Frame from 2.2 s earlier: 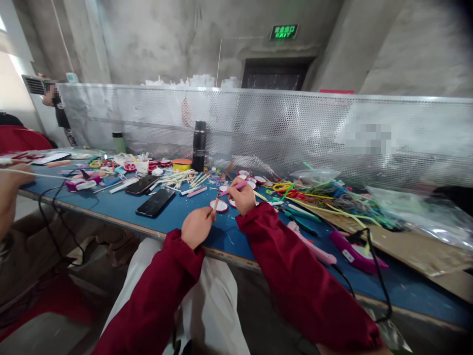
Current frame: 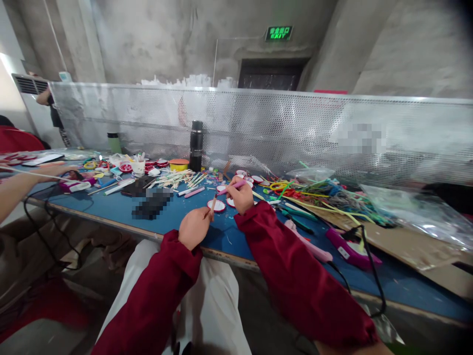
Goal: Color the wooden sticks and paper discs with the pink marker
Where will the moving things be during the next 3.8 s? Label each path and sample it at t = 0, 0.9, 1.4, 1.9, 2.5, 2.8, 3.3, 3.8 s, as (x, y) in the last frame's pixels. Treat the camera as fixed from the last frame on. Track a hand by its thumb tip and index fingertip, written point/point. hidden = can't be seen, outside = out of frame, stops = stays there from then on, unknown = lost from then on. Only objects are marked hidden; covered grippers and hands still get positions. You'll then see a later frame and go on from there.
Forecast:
left hand: (211, 212)/(212, 223) (211, 212)/(211, 223) (212, 211)/(214, 221) (210, 210)/(213, 217) stops

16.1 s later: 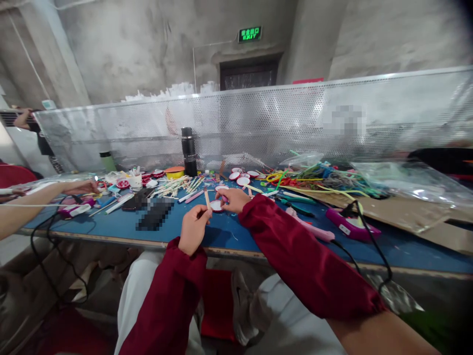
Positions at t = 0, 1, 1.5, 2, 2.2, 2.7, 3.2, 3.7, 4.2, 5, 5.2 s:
pink marker: (224, 197) (236, 183) (236, 180) (236, 181) (236, 181) (237, 181) (233, 187) (224, 192) (245, 208) (255, 213) (253, 212)
flat wooden stick with colored tip: (208, 201) (207, 199) (211, 198) (210, 203) (210, 202) (208, 199) (197, 199) (202, 199) (208, 208) stops
left hand: (210, 210)/(211, 213) (211, 205)/(210, 212) (208, 203)/(209, 207) (207, 208)/(209, 211) (206, 208)/(210, 213) (207, 205)/(206, 211) (203, 202)/(200, 207) (206, 204)/(205, 208) (210, 211)/(210, 220) stops
right hand: (224, 206)/(216, 200) (232, 185)/(229, 180) (233, 183)/(230, 179) (232, 183)/(231, 179) (232, 182)/(230, 179) (232, 182)/(230, 178) (227, 192)/(227, 184) (216, 209)/(220, 204) (233, 220)/(234, 222) (254, 226)/(249, 228) (256, 227)/(247, 223)

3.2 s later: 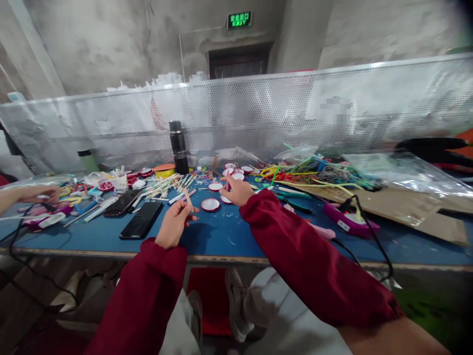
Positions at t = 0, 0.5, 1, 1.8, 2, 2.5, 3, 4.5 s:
pink marker: (228, 185) (218, 191) (241, 208) (251, 213) (250, 211) (243, 203) (230, 201) (232, 210)
flat wooden stick with colored tip: (188, 201) (194, 201) (201, 210) stops
left hand: (195, 204)/(192, 209) (198, 207)/(198, 210) (203, 215)/(204, 223) stops
right hand: (221, 191)/(220, 182) (209, 211)/(214, 204) (229, 223)/(230, 224) (251, 228)/(246, 230) (253, 228)/(244, 224) (245, 221)/(236, 215) (233, 213)/(230, 216) (235, 201)/(236, 205)

